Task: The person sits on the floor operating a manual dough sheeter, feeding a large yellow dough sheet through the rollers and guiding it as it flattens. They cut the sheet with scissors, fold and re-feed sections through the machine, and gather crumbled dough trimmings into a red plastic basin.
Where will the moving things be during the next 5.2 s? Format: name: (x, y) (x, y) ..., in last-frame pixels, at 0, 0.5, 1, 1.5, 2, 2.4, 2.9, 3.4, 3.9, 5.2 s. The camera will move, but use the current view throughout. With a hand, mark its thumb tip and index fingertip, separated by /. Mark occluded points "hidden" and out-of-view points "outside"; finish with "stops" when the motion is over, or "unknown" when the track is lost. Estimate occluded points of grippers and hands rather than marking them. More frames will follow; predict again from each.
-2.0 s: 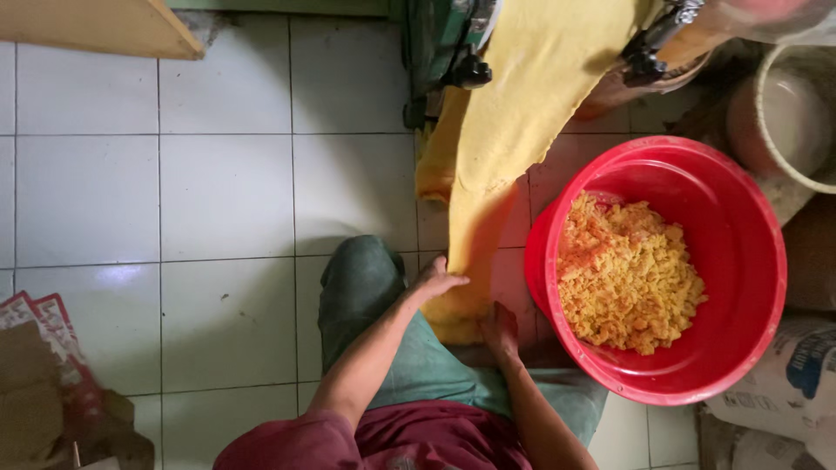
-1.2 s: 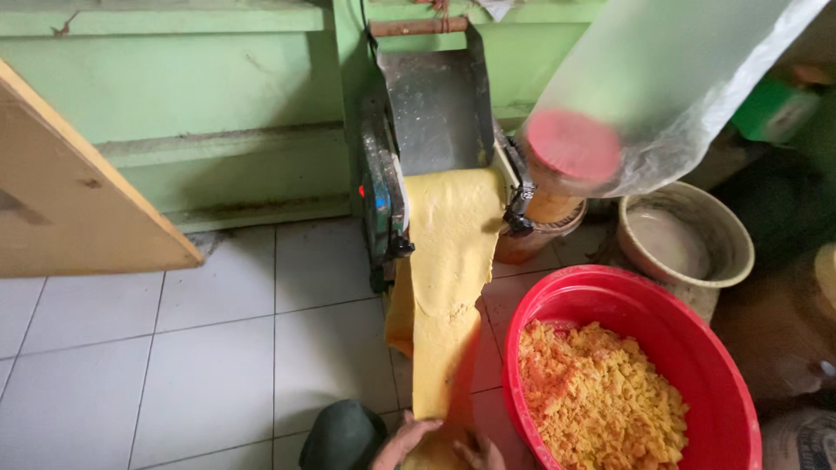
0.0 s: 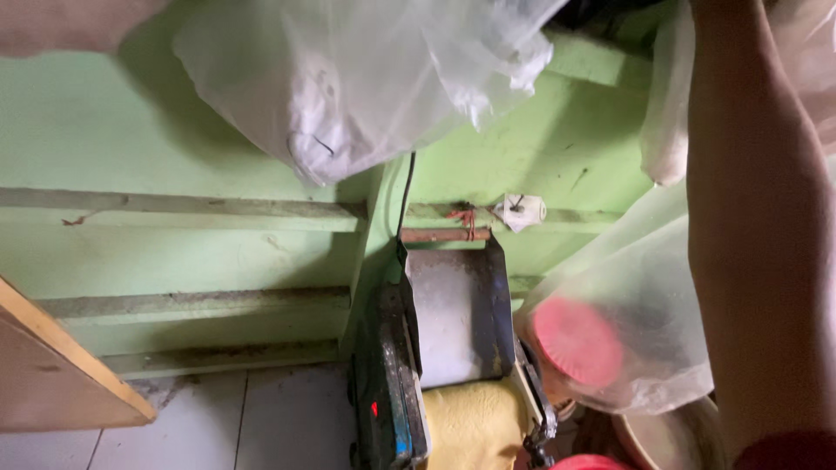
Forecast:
yellow dough sheet: hidden outside (473, 409) (401, 417) (389, 410) (399, 412) (420, 426) (428, 417) (430, 415) (383, 415)
black-handled knife: hidden hidden hidden outside outside outside (468, 424) (456, 364) (441, 353) outside

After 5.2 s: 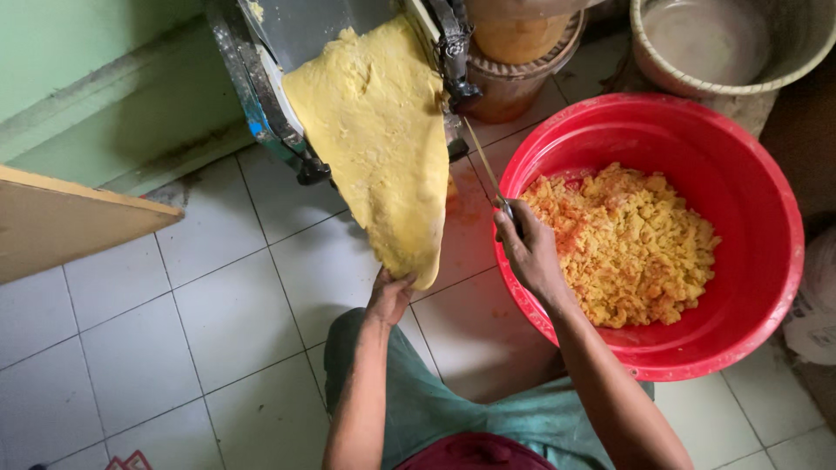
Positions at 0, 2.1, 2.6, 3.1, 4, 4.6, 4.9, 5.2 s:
yellow dough sheet: (381, 150) outside (362, 4) (394, 184) stops
black-handled knife: (491, 180) (585, 290) (585, 290) (585, 290) (583, 275) (490, 160) (479, 135) (476, 138)
left hand: (413, 274)/(407, 250) outside unknown
right hand: (499, 216)/(499, 207) outside outside (591, 104)/(601, 104) (592, 296)/(605, 279) (533, 171)/(544, 163) (517, 132)/(534, 130) (525, 138)/(540, 138)

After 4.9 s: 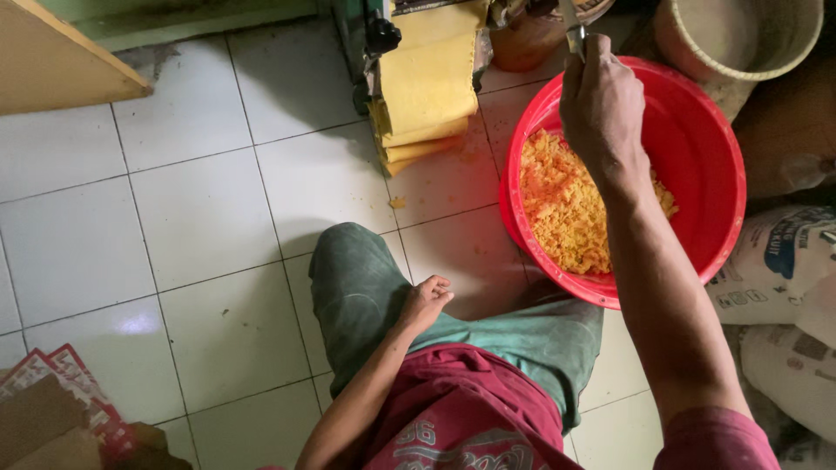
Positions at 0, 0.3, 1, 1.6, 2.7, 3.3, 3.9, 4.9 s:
black-handled knife: (573, 29) (575, 28) (581, 10) (579, 24) hidden hidden (527, 55) (409, 65)
left hand: (451, 294)/(448, 283) (454, 293)/(451, 282) (454, 290)/(450, 280) (452, 288)/(449, 278) (389, 272)/(392, 258) (387, 267)/(391, 254) (379, 264)/(386, 250) (362, 276)/(372, 261)
right hand: (576, 54)/(589, 57) (585, 59)/(595, 64) (586, 32)/(599, 30) (612, 48)/(616, 54) (619, 13)/(624, 10) (607, 5)/outside (564, 105)/(558, 97) (427, 75)/(422, 108)

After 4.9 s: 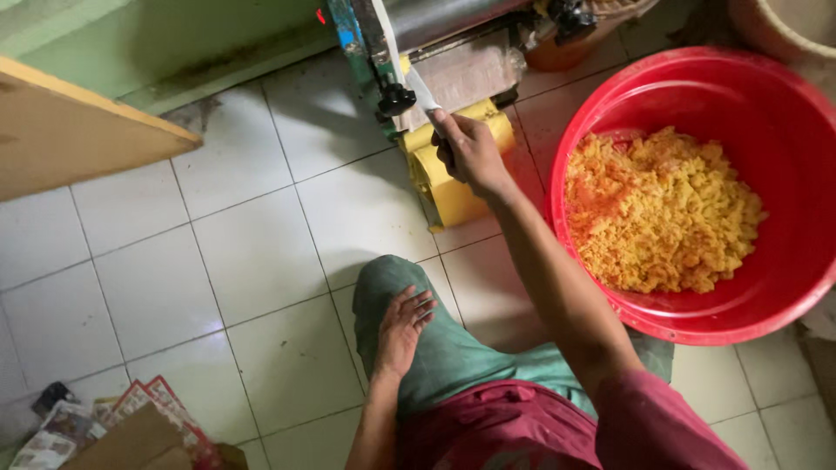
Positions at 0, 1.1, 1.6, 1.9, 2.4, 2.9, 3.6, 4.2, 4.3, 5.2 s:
yellow dough sheet: (451, 176) (451, 176) (451, 176) (451, 176) (472, 155) (478, 161) (478, 174) (458, 159) (456, 159) (478, 247)
black-handled knife: (428, 104) (438, 122) (520, 75) (464, 275) (464, 333) stops
left hand: (404, 307)/(413, 289) (403, 303)/(411, 284) (401, 303)/(410, 284) (360, 275)/(356, 258) (463, 185)/(446, 137) (451, 209)/(454, 192) (449, 202)/(448, 178) (437, 177)/(407, 160) (441, 177)/(414, 160) (470, 281)/(433, 278)
right hand: (450, 110)/(448, 142) (454, 147)/(462, 148) (525, 88)/(507, 108) (468, 285)/(470, 287) (467, 345)/(462, 340) (599, 274)/(595, 258) (506, 289)/(504, 274) (493, 131)/(506, 124) (488, 125)/(501, 119) (515, 283)/(523, 283)

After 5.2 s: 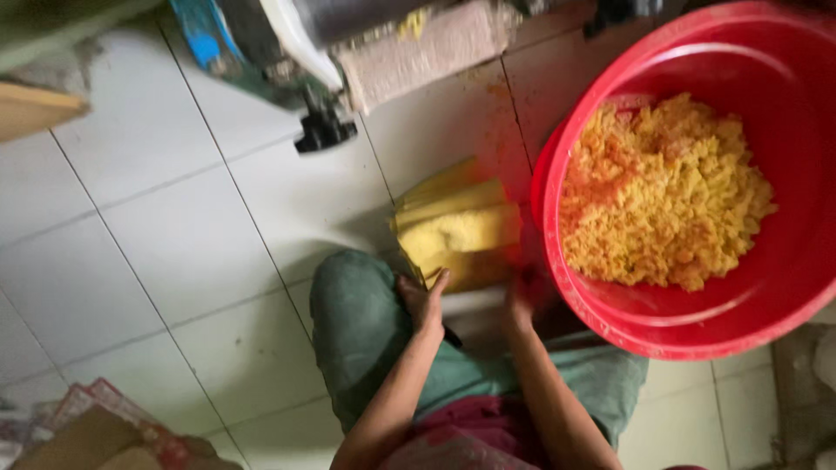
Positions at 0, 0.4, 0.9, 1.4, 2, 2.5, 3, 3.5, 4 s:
yellow dough sheet: (457, 232) (461, 233) (456, 216) (455, 201) (447, 211) (456, 213) (451, 97) (452, 105) (452, 105)
left hand: (448, 267)/(406, 261) (460, 272)/(448, 262) (409, 227)/(418, 219) (432, 256)/(457, 228) (425, 180)/(421, 173) (436, 184)/(427, 172) outside (601, 184)/(597, 142) (624, 173)/(593, 137)
right hand: (496, 266)/(505, 264) (500, 269)/(514, 255) (487, 246)/(488, 218) (470, 257)/(467, 214) (478, 216)/(468, 166) (486, 177)/(473, 158) outside unknown

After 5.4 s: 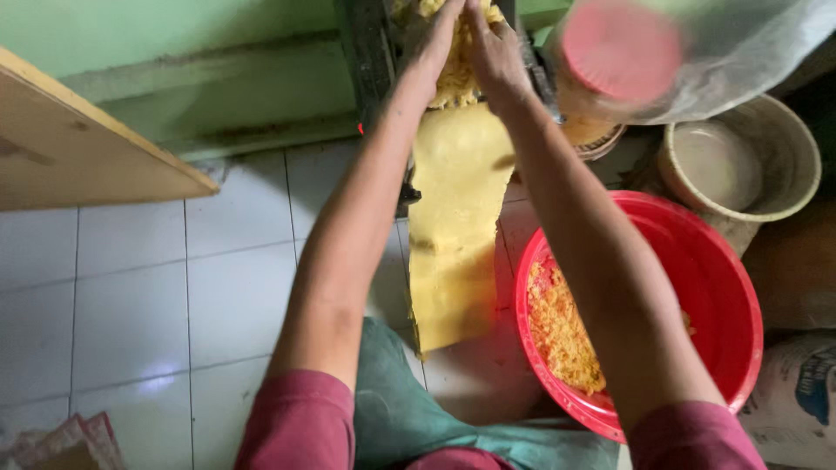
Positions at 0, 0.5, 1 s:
left hand: outside/(442, 16) (437, 103)/(422, 104) (412, 214)/(400, 206)

